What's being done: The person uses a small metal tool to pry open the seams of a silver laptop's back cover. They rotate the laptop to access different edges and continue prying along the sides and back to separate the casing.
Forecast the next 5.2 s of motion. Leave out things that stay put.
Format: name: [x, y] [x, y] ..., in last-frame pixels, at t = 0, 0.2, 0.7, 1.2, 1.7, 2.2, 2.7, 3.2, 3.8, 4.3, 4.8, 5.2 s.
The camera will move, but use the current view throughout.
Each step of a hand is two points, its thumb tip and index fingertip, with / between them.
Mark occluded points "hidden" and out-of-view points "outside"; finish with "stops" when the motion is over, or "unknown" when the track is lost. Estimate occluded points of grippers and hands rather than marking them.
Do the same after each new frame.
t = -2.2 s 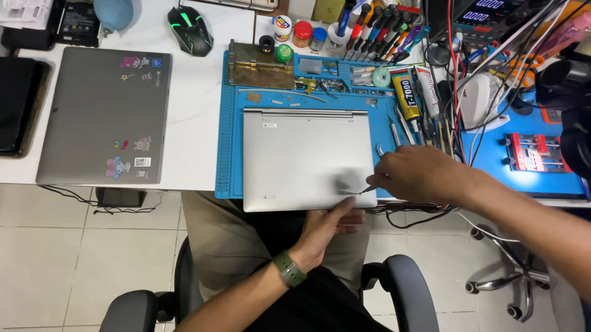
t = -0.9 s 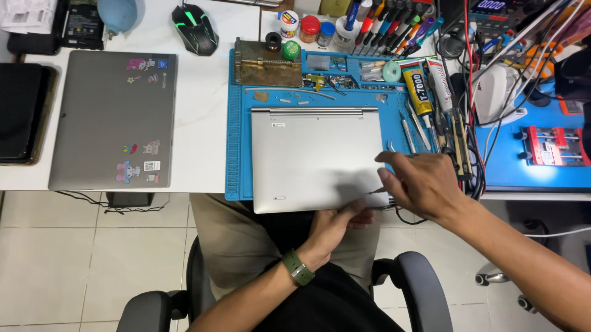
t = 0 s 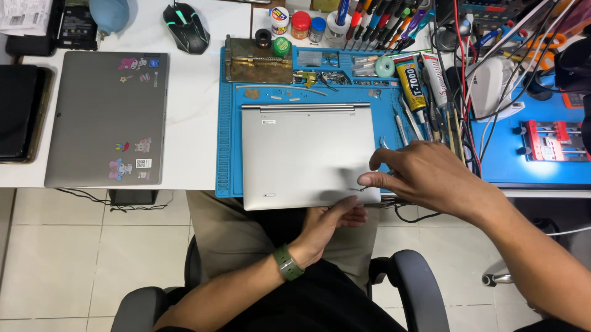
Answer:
precision screwdriver with red cap: [368, 187] [371, 187] [372, 184] [377, 185] [381, 175] [379, 151] [420, 161] [391, 165] [394, 149] [394, 148] [391, 153] [391, 153]
left hand: [355, 198]/[364, 205] [354, 199]/[364, 209] [356, 199]/[363, 206] [383, 241]/[376, 255] [361, 185]/[356, 174] [264, 92]/[265, 90] [267, 89]/[265, 88] [260, 95]/[257, 93] [280, 97]/[264, 93] [292, 91]/[278, 88] [233, 205]/[223, 202] [258, 205]/[237, 198]
right hand: [364, 183]/[377, 170] [377, 183]/[366, 169] [370, 173]/[390, 173] [378, 178]/[380, 176] [389, 176]/[384, 169] [394, 152]/[390, 149] [428, 163]/[424, 157] [392, 171]/[390, 165] [395, 160]/[396, 155] [390, 161]/[393, 151] [393, 171]/[391, 161] [415, 138]/[411, 125]

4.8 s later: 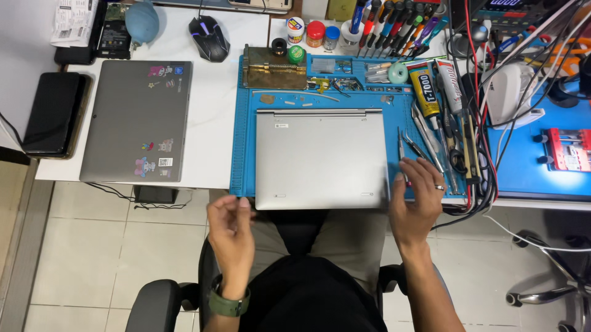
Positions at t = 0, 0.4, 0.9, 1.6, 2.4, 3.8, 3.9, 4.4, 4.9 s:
silver laptop base: [321, 159] [321, 159] [325, 164] [324, 163] [349, 156] [293, 180] [292, 184] [280, 238] [262, 278]
pry knife with beige and black handle: [469, 152] [469, 152] [452, 149] [429, 145] [422, 171] [423, 184] [423, 190] [400, 231] [358, 266]
left hand: [244, 203]/[235, 200] [268, 204]/[249, 196] [270, 214]/[258, 188] [270, 213]/[255, 184] [268, 206]/[260, 162] [227, 197]/[210, 179] [225, 201]/[209, 185] [214, 232]/[202, 209] [214, 273]/[165, 226]
right hand: [402, 175]/[400, 165] [427, 143]/[422, 130] [468, 126]/[472, 115] [426, 142]/[429, 127] [414, 140]/[408, 140] [384, 167]/[395, 149] [383, 173]/[397, 158] [360, 228]/[377, 232] [331, 262]/[327, 230]

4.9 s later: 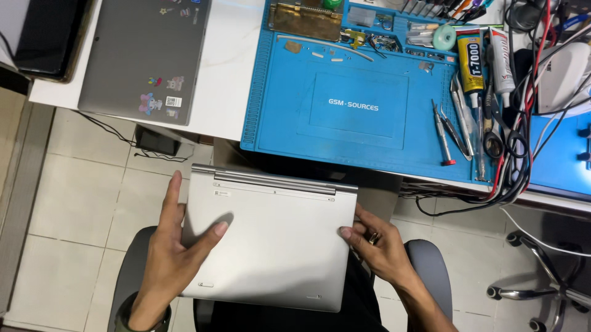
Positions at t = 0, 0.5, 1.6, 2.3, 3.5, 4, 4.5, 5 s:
silver laptop base: [270, 238] [273, 262] [276, 257] [276, 259] [275, 257] [270, 260] stops
pry knife with beige and black handle: [373, 239] [368, 255] [448, 228] [450, 235] [458, 218] [465, 231] [462, 236] [465, 240]
left hand: [221, 225]/[173, 170] [257, 212]/[232, 204] [327, 229]/[326, 190] [329, 232]/[325, 193] [333, 239]/[324, 200] [326, 239]/[318, 200] [328, 241]/[318, 201] [327, 241]/[316, 207]
right hand: [343, 232]/[342, 199] [340, 249]/[337, 213] [368, 221]/[372, 220] [365, 231]/[351, 222] [369, 229]/[367, 225] [365, 224]/[379, 238] [358, 235]/[368, 238] [357, 236]/[368, 238]

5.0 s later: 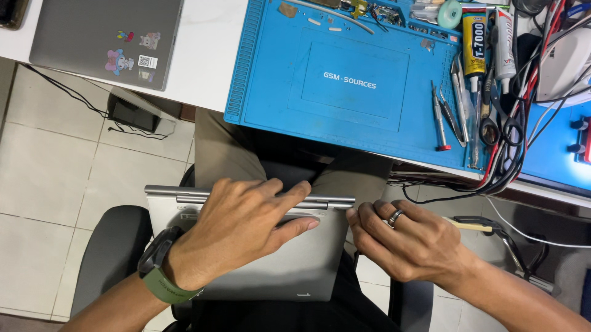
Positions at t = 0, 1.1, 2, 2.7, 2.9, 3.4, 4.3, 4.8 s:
silver laptop base: [253, 243] [248, 240] [318, 103] [355, 44] [361, 37] [337, 15] [326, 3] [327, 7]
pry knife with beige and black handle: [464, 224] [404, 217] [464, 205] [506, 35] [490, 30] outside outside outside
left hand: [315, 223]/[304, 186] [285, 211]/[273, 180] [192, 117]/[227, 114] [253, 53]/[254, 38] outside outside outside outside
right hand: [349, 218]/[359, 220] [383, 213]/[395, 202] [410, 182]/[436, 160] [450, 35]/[456, 7] [442, 31]/[446, 6] outside outside outside

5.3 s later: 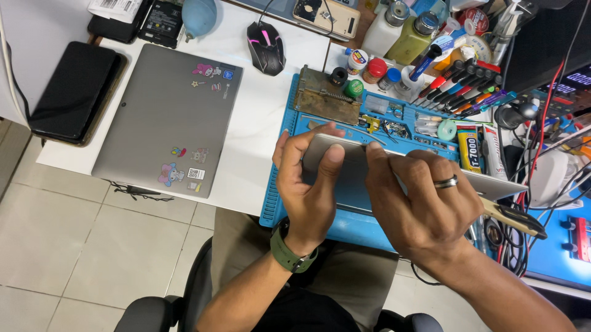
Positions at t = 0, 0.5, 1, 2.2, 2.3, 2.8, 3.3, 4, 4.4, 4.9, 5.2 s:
silver laptop base: [379, 178] [373, 182] [372, 183] [374, 181] [373, 180] [376, 183] [386, 180] [391, 183] [390, 180] [395, 176] [419, 155]
pry knife with beige and black handle: [506, 216] [532, 200] [523, 222] [520, 206] [515, 208] [518, 216] [543, 219] [586, 198] outside [478, 265] [546, 229]
left hand: [337, 151]/[335, 141] [339, 155]/[333, 137] [337, 155]/[333, 141] [337, 153]/[335, 145] [338, 153]/[335, 144] [337, 158]/[334, 141] [332, 155]/[330, 149] [336, 157]/[330, 150] [335, 150]/[330, 153] [348, 142]/[327, 134] [280, 142]/[284, 148]
right hand: [377, 154]/[372, 150] [375, 147]/[377, 159] [376, 151]/[376, 161] [385, 167]/[378, 159] [388, 171]/[380, 155] [387, 178]/[383, 164] [410, 170]/[406, 163] [412, 165]/[415, 172] [427, 179]/[424, 176] [475, 196]/[501, 172] [514, 213]/[535, 193]

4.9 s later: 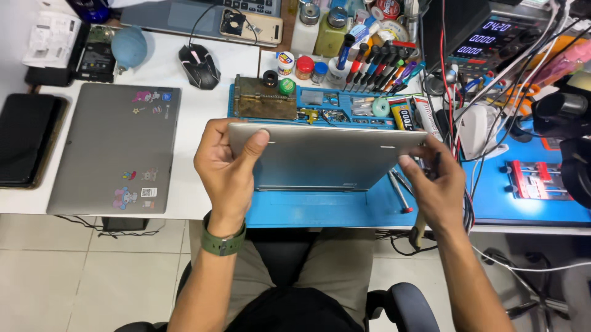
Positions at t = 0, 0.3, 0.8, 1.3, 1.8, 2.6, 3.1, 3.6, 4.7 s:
silver laptop base: [323, 157] [328, 132] [337, 158] [337, 170] [355, 156] [355, 160] [325, 145] [320, 147] [318, 152]
pry knife with beige and black handle: [420, 223] [452, 174] [471, 174] [462, 171] [450, 184] [505, 153] [539, 126] [536, 124] [549, 117]
left hand: [264, 133]/[246, 130] [202, 145]/[210, 150] [251, 178]/[264, 184] [302, 169]/[264, 138] [327, 127]/[313, 107] [388, 122]/[373, 114] [386, 124]/[354, 97] [382, 122]/[355, 96] [384, 127]/[354, 104]
right hand: [404, 161]/[422, 136] [425, 167]/[437, 146] [441, 151]/[443, 135] [429, 146]/[430, 125] [449, 147]/[440, 114] [490, 131]/[485, 127] [419, 105]/[402, 104] [413, 100]/[390, 104] [409, 103]/[381, 109]

